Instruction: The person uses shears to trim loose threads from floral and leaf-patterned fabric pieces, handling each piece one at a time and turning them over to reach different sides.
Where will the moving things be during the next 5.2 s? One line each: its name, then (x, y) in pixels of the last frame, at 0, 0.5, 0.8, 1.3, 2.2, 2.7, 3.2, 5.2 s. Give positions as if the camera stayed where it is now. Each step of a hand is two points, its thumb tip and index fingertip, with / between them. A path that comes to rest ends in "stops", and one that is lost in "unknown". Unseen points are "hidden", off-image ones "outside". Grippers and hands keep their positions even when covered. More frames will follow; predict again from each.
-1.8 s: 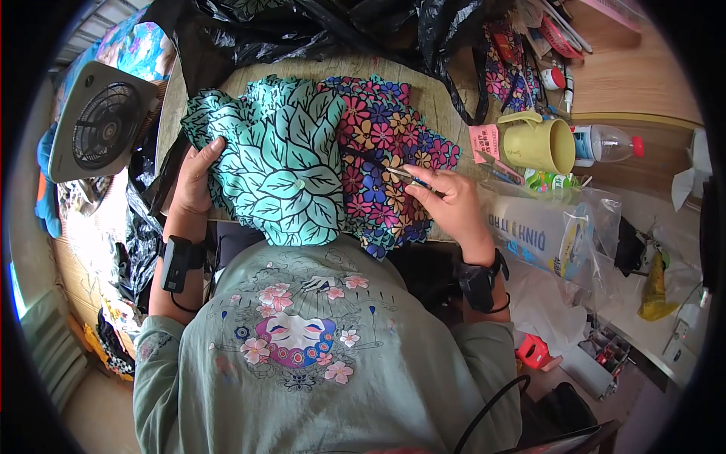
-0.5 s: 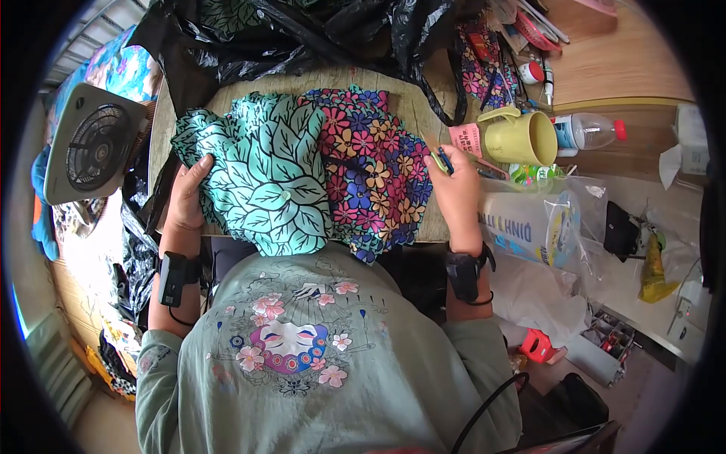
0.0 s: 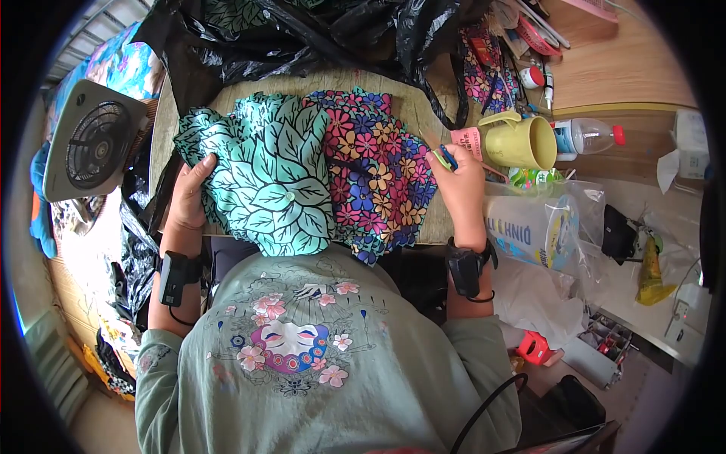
small thread shears: (442, 157) (434, 149) (437, 150) (442, 150) (452, 156) (273, 189) (397, 161) (406, 183)
stack of teal leaf-patterned fabric pieces: (261, 173) (262, 172) (262, 172) (262, 172) (262, 172) (238, 165) (261, 173) (260, 171)
floral and leaf-patterned fabric piece: (375, 173) (376, 172) (375, 172) (376, 171) (376, 174) (300, 150) (282, 176) (279, 175)
right hand: (427, 156)/(438, 153) (425, 154)/(435, 152) (427, 153)/(437, 149) (428, 155)/(440, 150) (433, 154)/(443, 151) (257, 208)/(263, 183) (372, 176)/(385, 142) (408, 196)/(406, 173)

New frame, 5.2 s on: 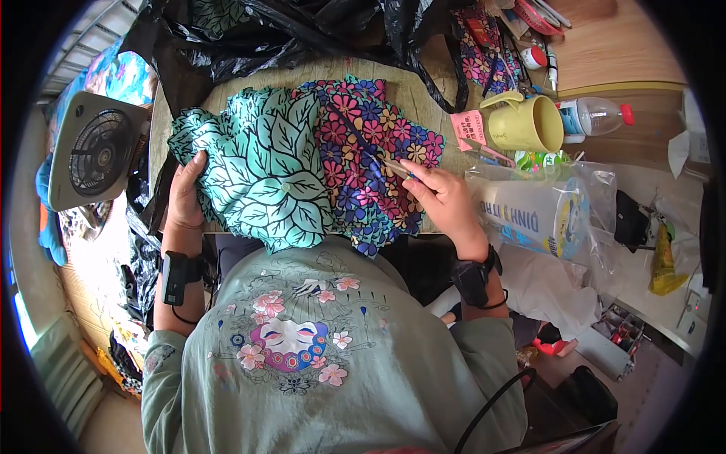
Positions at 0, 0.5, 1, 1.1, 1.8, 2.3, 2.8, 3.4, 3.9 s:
small thread shears: (404, 171) (402, 170) (452, 152) (448, 151) (456, 139) (349, 126) (333, 146) (377, 161) (346, 177)
floral and leaf-patterned fabric piece: (372, 165) (372, 165) (372, 165) (375, 164) (379, 165) (349, 183) (287, 173) stops
right hand: (407, 185)/(403, 161) (407, 183)/(402, 162) (438, 149)/(448, 132) (436, 146)/(447, 132) (437, 137)/(452, 136) (319, 147)/(336, 127) (305, 169)/(316, 127) (360, 179)/(369, 146) (338, 191)/(344, 158)

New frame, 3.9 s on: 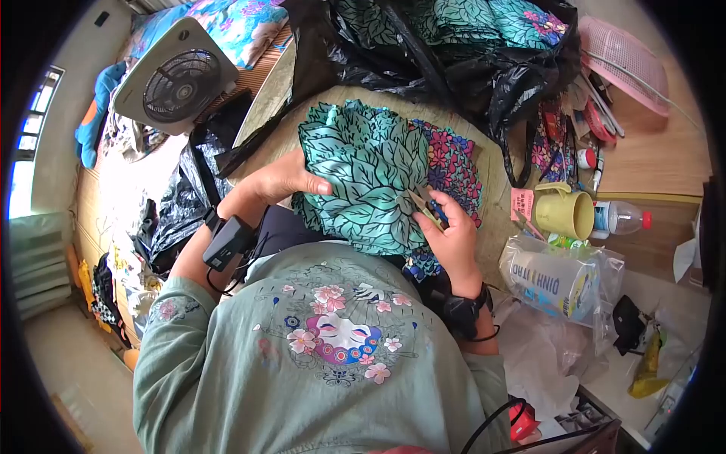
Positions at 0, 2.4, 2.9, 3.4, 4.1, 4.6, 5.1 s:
small thread shears: (428, 208) (408, 210) (406, 207) (403, 206) (406, 207) (429, 211) (446, 203)
stack of teal leaf-patterned fabric pieces: (363, 176) hidden (364, 179) (358, 177) (349, 175) (246, 117) (270, 129)
floral and leaf-patterned fabric piece: (372, 184) hidden (369, 185) (364, 183) (354, 181) (256, 119) (277, 126)
right hand: (417, 217)/(431, 193) (404, 222)/(410, 190) (406, 222)/(409, 192) (405, 223)/(403, 195) (411, 224)/(411, 195) (418, 220)/(426, 191) (438, 211)/(448, 185)

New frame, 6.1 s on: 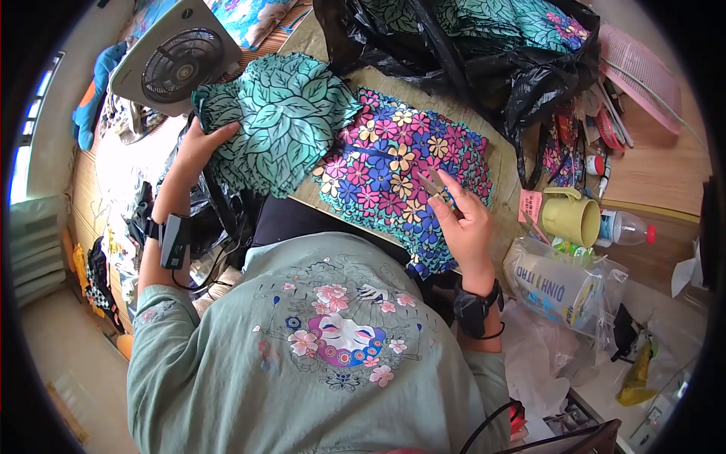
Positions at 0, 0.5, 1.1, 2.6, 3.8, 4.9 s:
small thread shears: (440, 192) (413, 170) (466, 174) (473, 130) (424, 176) (447, 168)
floral and leaf-patterned fabric piece: (399, 162) (399, 162) (399, 162) (417, 170) (362, 137) (366, 140)
left hand: (234, 123)/(231, 112) (332, 140)/(340, 129) (388, 176)/(398, 163) (403, 163)/(413, 151) (341, 111)/(358, 112) (347, 125)/(361, 117)
right hand: (431, 199)/(443, 171) (415, 185)/(417, 161) (453, 179)/(462, 162) (456, 135)/(460, 139) (425, 192)/(428, 163) (443, 182)/(448, 159)

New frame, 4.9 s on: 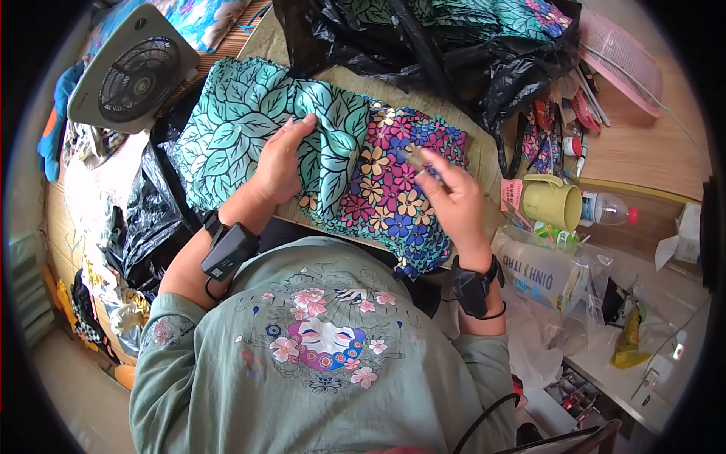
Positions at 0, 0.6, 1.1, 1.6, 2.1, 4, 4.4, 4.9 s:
small thread shears: (422, 165) (453, 146) (452, 145) (428, 114) (381, 117) (408, 186) (409, 190) (405, 184)
floral and leaf-patterned fabric piece: (391, 179) (408, 179) (407, 178) (402, 177) (340, 161) hidden (336, 147) (334, 148)
left hand: (313, 130)/(328, 119) (319, 128)/(335, 126) (318, 124)/(339, 126) stops
right hand: (419, 179)/(422, 155) (442, 148)/(448, 143) (443, 143)/(454, 141) (411, 120)/(419, 101) (362, 127)/(370, 105) (407, 195)/(402, 171) stops

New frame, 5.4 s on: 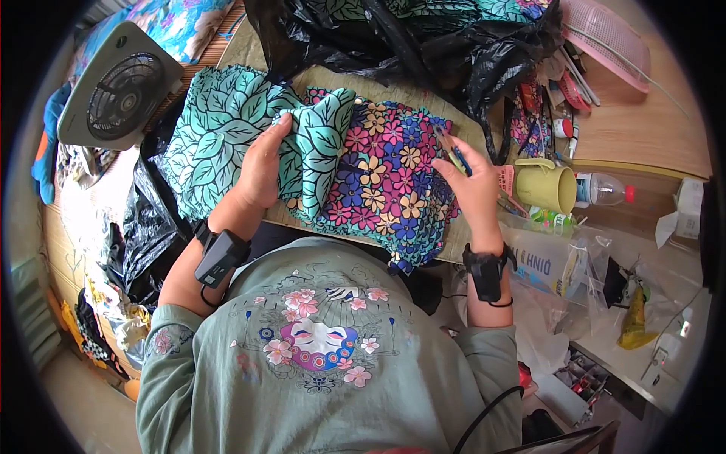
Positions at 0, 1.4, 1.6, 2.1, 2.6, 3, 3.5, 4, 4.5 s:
small thread shears: (451, 151) (380, 87) (363, 105) (398, 174) (393, 175) (393, 174) (449, 144) (444, 133) (443, 129)
floral and leaf-patterned fabric piece: (319, 148) (295, 155) hidden hidden hidden hidden hidden hidden hidden
floral and leaf-patterned fabric piece: (388, 170) (328, 160) (311, 156) (323, 156) (324, 156) (323, 156) (319, 154) stops
right hand: (434, 161)/(439, 143) (362, 100)/(355, 106) (344, 120)/(339, 120) (401, 187)/(403, 158) (397, 190)/(394, 163) (397, 191)/(393, 165) (438, 148)/(443, 137) (433, 135)/(440, 126) (430, 132)/(437, 130)

